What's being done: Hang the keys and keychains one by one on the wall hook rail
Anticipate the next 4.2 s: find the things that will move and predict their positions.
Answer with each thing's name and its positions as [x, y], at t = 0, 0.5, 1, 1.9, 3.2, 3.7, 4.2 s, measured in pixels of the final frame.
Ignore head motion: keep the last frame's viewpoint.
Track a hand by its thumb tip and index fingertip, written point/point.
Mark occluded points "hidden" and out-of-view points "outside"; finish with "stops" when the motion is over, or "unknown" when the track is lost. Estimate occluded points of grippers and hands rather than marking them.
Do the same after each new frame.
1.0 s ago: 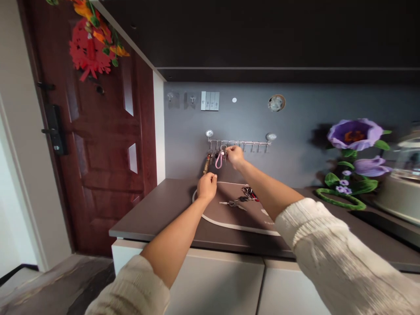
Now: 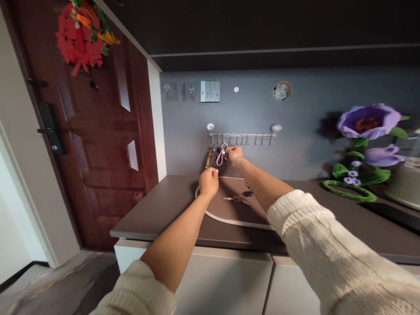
bunch of silver keys: [236, 199] [236, 199] [236, 199] [234, 198] [230, 187] [234, 186] [235, 182]
left hand: [217, 170]/[219, 175] [221, 174]/[223, 176] [231, 187]/[232, 187] [232, 194]/[231, 195] [230, 176]/[228, 178] [232, 177]/[229, 179] [228, 177]/[228, 179]
right hand: [227, 149]/[225, 150] [235, 152]/[232, 152] [242, 170]/[240, 172] [239, 183]/[235, 183] [233, 184]/[231, 183] [236, 181]/[235, 182] [238, 174]/[238, 175]

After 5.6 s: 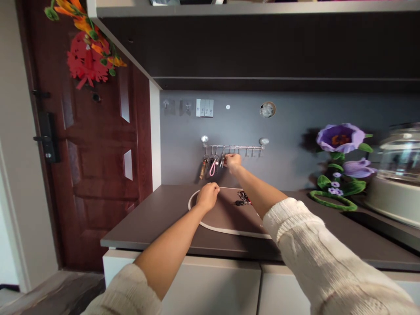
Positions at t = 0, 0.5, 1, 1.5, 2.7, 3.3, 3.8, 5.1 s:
small black-headed keys: [239, 203] [239, 203] [239, 203] [238, 201] [231, 195] [231, 192] [235, 192] [233, 161]
left hand: [218, 189]/[220, 192] [216, 189]/[218, 192] [221, 185]/[222, 185] [236, 198]/[237, 199] [228, 189]/[231, 192] [229, 186]/[230, 187] [232, 188]/[233, 189] [226, 188]/[227, 192]
right hand: [225, 156]/[224, 156] [228, 160]/[226, 160] [237, 170]/[235, 170] [245, 190]/[242, 189] [237, 193]/[234, 193] [234, 190]/[232, 191] [237, 188]/[235, 190] [235, 157]/[234, 158]

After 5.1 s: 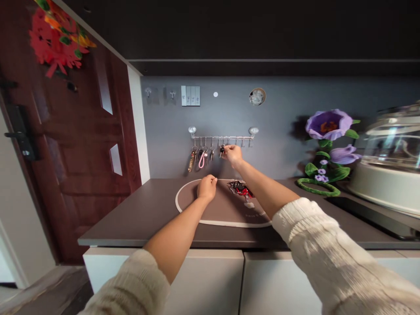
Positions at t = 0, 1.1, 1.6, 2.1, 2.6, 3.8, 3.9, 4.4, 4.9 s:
single silver key on ring: hidden hidden hidden hidden hidden [220, 184] [220, 182] [219, 183] [228, 169]
right hand: [225, 147]/[223, 148] [222, 150]/[220, 151] [224, 155]/[224, 156] [230, 172]/[228, 173] [228, 183]/[230, 183] [222, 181]/[221, 182] [221, 181]/[221, 182] [221, 178]/[222, 179] [230, 165]/[230, 167]

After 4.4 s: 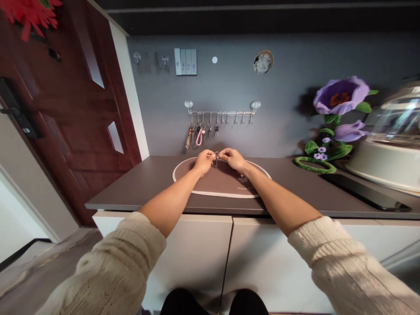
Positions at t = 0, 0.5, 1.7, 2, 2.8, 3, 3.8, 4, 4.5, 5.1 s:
single silver key on ring: [217, 159] [226, 145] [223, 130] stops
keys with red keychain: [241, 169] [241, 169] [241, 169] [241, 169] [241, 169] [241, 169] [238, 170] [238, 169] [235, 165] [233, 167]
left hand: [214, 156]/[215, 156] [215, 158]/[216, 160] [216, 160]/[218, 162] [216, 160]/[218, 162] [217, 161]/[218, 162] [218, 161]/[219, 162] [219, 162]/[219, 164] [219, 163]/[220, 164] [221, 163]/[222, 165] [229, 164]/[229, 164]
right hand: [219, 155]/[220, 156] [228, 142]/[228, 144] [226, 125]/[225, 124] [225, 127]/[225, 127] [231, 133]/[230, 134] [232, 140]/[231, 141] [234, 170]/[235, 171] [235, 170]/[235, 172] [231, 162]/[232, 166] [230, 156]/[231, 160]

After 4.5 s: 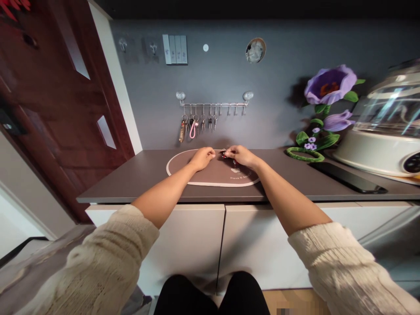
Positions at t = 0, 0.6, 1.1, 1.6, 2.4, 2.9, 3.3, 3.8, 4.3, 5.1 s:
keys with red keychain: [229, 157] [226, 158] [226, 157] [221, 155] [226, 146] [224, 124] [222, 121] [220, 125] stops
left hand: [214, 155]/[216, 157] [223, 155]/[223, 155] [222, 151]/[221, 153] [219, 146]/[219, 148] [214, 152]/[214, 154] stops
right hand: [225, 153]/[226, 157] [223, 147]/[224, 152] [222, 147]/[223, 149] [220, 153]/[218, 155] [223, 141]/[225, 143] [223, 120]/[221, 119] [221, 117]/[219, 115] [221, 122]/[220, 122] [221, 128]/[221, 126] [228, 143]/[228, 141]

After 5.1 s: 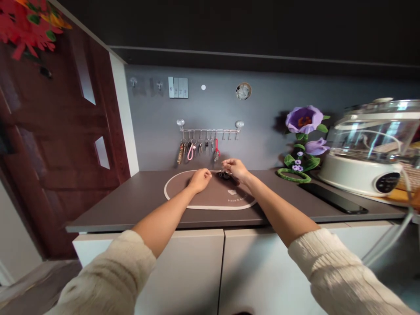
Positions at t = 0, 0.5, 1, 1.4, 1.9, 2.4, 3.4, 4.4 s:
black car key bunch: [225, 176] [225, 176] [223, 175] [221, 178] [217, 178] [213, 176] [210, 175] [218, 171]
brown leather strap keychain: [233, 178] [232, 176] [232, 171] [227, 169] [224, 168] [228, 166] [224, 178] [224, 178]
left hand: [209, 176]/[211, 178] [209, 177]/[211, 178] [210, 177]/[212, 178] [212, 176]/[214, 176] [216, 175]/[218, 173] [211, 168]/[211, 170] stops
right hand: [223, 165]/[223, 164] [229, 179]/[231, 176] [228, 172]/[230, 168] [227, 167]/[229, 164] [226, 165]/[226, 162] [231, 162]/[232, 159] [218, 172]/[217, 171] [222, 167]/[223, 168]

